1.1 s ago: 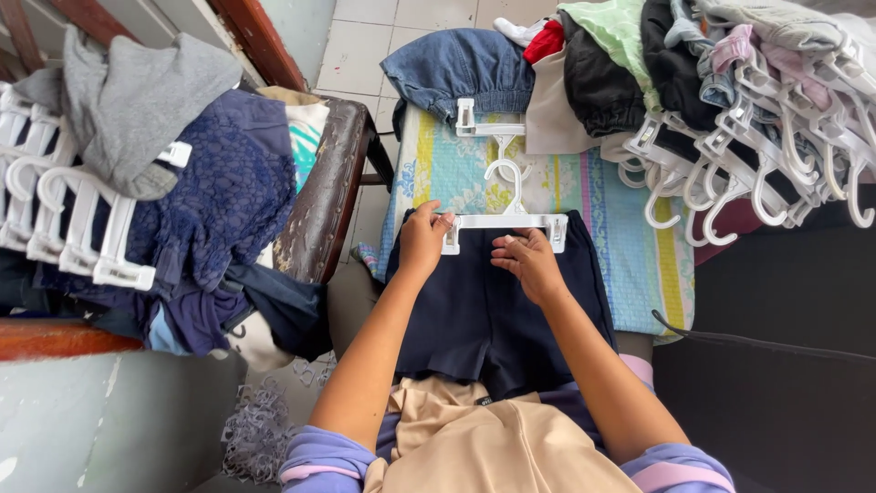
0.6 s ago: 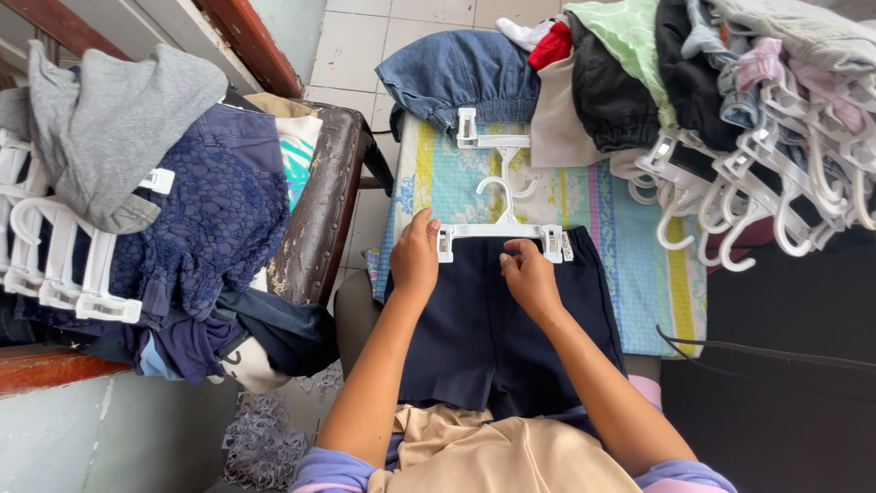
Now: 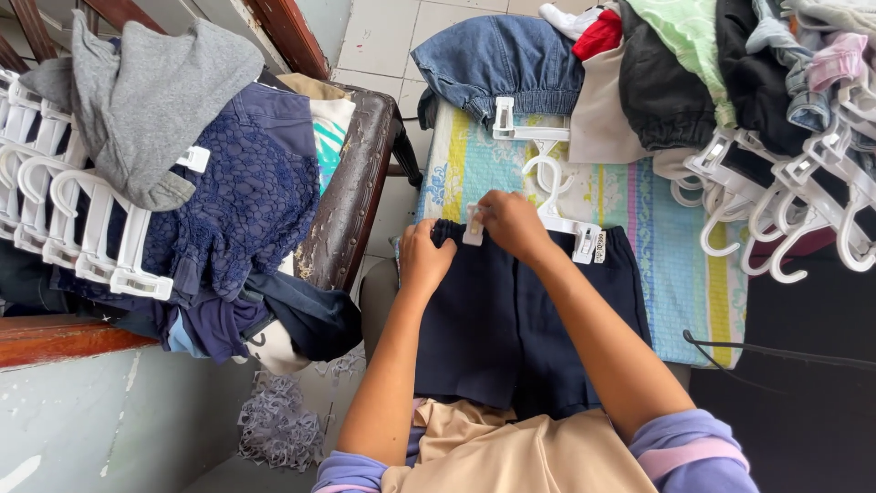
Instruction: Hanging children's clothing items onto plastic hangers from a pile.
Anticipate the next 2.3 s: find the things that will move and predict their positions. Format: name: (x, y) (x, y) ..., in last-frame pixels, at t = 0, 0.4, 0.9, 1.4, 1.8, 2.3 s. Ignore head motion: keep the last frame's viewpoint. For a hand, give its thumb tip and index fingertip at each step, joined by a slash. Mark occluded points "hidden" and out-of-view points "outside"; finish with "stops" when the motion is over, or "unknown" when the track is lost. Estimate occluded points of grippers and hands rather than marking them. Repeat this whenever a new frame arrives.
white plastic clip hanger: (543, 219) (548, 211) (538, 206) (534, 208) (529, 208) (519, 205)
left hand: (451, 239)/(436, 224) (463, 234)/(453, 220) (459, 248)/(459, 239) (459, 250)/(460, 245) (458, 246)/(455, 238) (447, 239)/(426, 217)
right hand: (479, 216)/(482, 203) (486, 198)/(486, 186) (476, 215)/(480, 209) (469, 224)/(474, 221) (459, 229)/(462, 223) (544, 235)/(538, 222)

